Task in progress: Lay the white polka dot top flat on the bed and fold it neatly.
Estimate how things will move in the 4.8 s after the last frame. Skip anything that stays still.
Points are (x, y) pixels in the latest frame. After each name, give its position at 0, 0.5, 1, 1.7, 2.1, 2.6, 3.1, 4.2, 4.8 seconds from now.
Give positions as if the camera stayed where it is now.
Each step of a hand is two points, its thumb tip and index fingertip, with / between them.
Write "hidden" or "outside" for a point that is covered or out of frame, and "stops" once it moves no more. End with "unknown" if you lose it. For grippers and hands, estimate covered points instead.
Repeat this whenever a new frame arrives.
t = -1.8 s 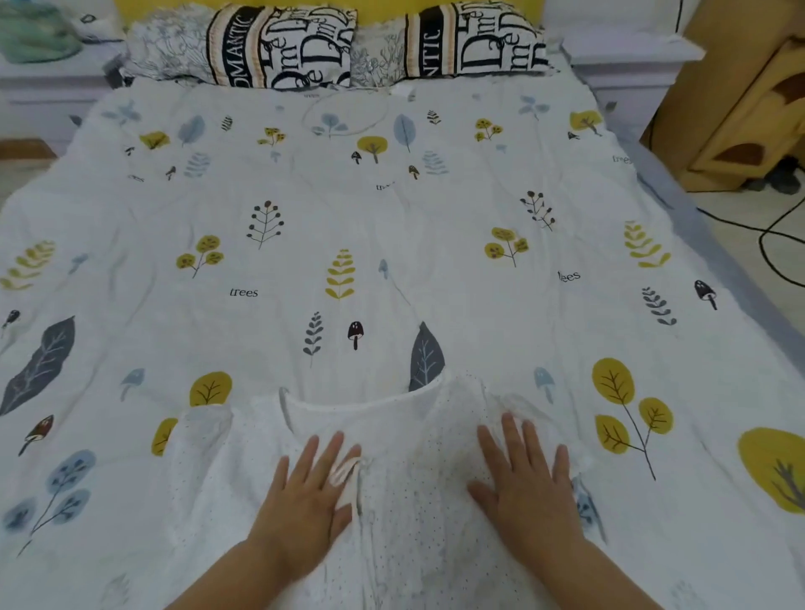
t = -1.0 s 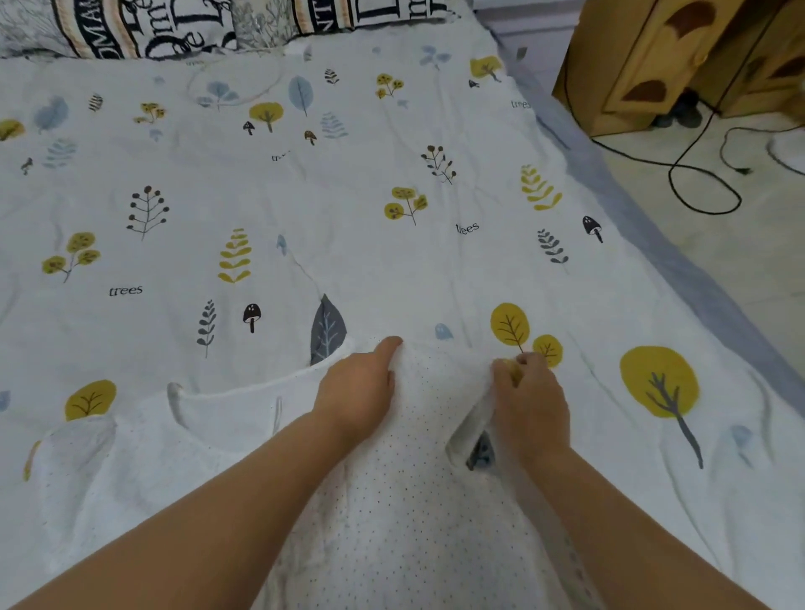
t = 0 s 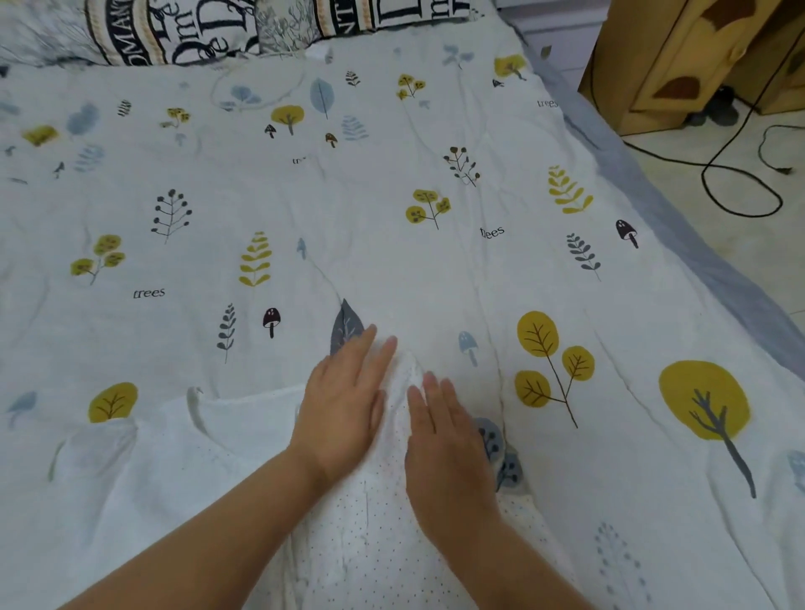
white polka dot top: (333, 522) (314, 525) (257, 551) (249, 587) (285, 582) (285, 586) outside outside outside
left hand: (378, 383)/(382, 340) (345, 417)/(338, 387) (99, 487)/(51, 463) (114, 476)/(141, 480) (186, 506)/(188, 451) (216, 549)/(230, 467) outside outside outside
right hand: (404, 466)/(409, 405) (400, 441)/(410, 390) (256, 528)/(235, 493) (218, 474)/(239, 458) (246, 507)/(255, 456) (237, 521)/(288, 453) outside/(495, 533) outside outside

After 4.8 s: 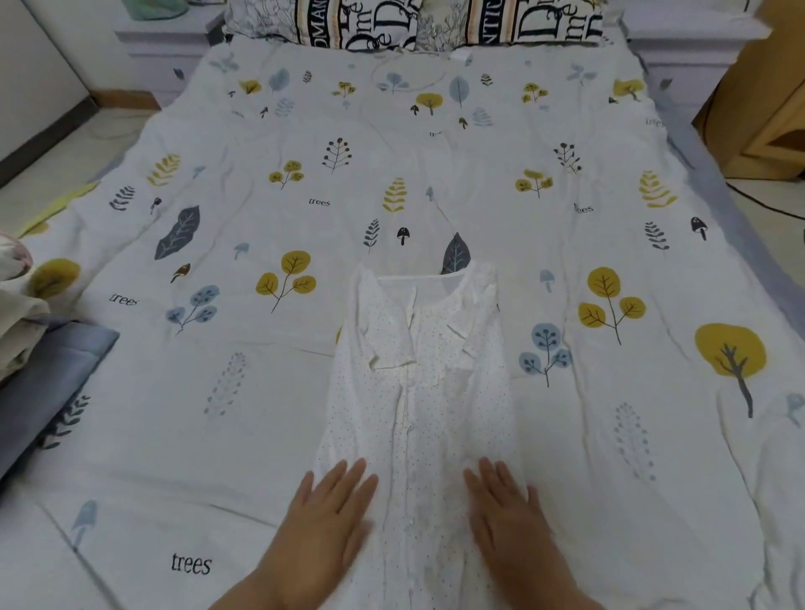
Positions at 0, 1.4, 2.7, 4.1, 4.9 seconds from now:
white polka dot top: (418, 440) (421, 317) (426, 329) (364, 321) outside
left hand: (355, 531)/(369, 480) (336, 250)/(353, 243) (358, 322)/(354, 282) (360, 296)/(344, 248) outside
right hand: (479, 524)/(464, 486) (505, 284)/(491, 282) (471, 344)/(483, 337) (383, 302)/(393, 284) outside

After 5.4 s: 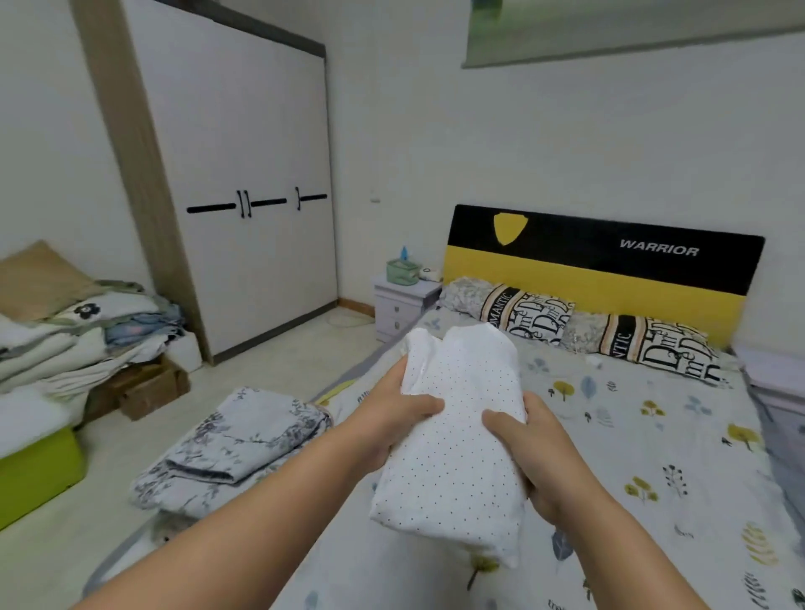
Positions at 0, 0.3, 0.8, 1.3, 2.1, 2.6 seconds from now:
white polka dot top: (455, 438) (368, 441) (255, 383) (237, 398) (249, 420) (255, 431)
left hand: (439, 405)/(437, 355) (354, 402)/(355, 352) (253, 356)/(253, 320) (229, 378)/(249, 356) (244, 393)/(255, 374) (253, 410)/(266, 404)
right hand: (483, 408)/(490, 389) (397, 407)/(406, 384) (282, 366)/(294, 352) (258, 394)/(281, 382) (260, 428)/(275, 399) (243, 457)/(264, 445)

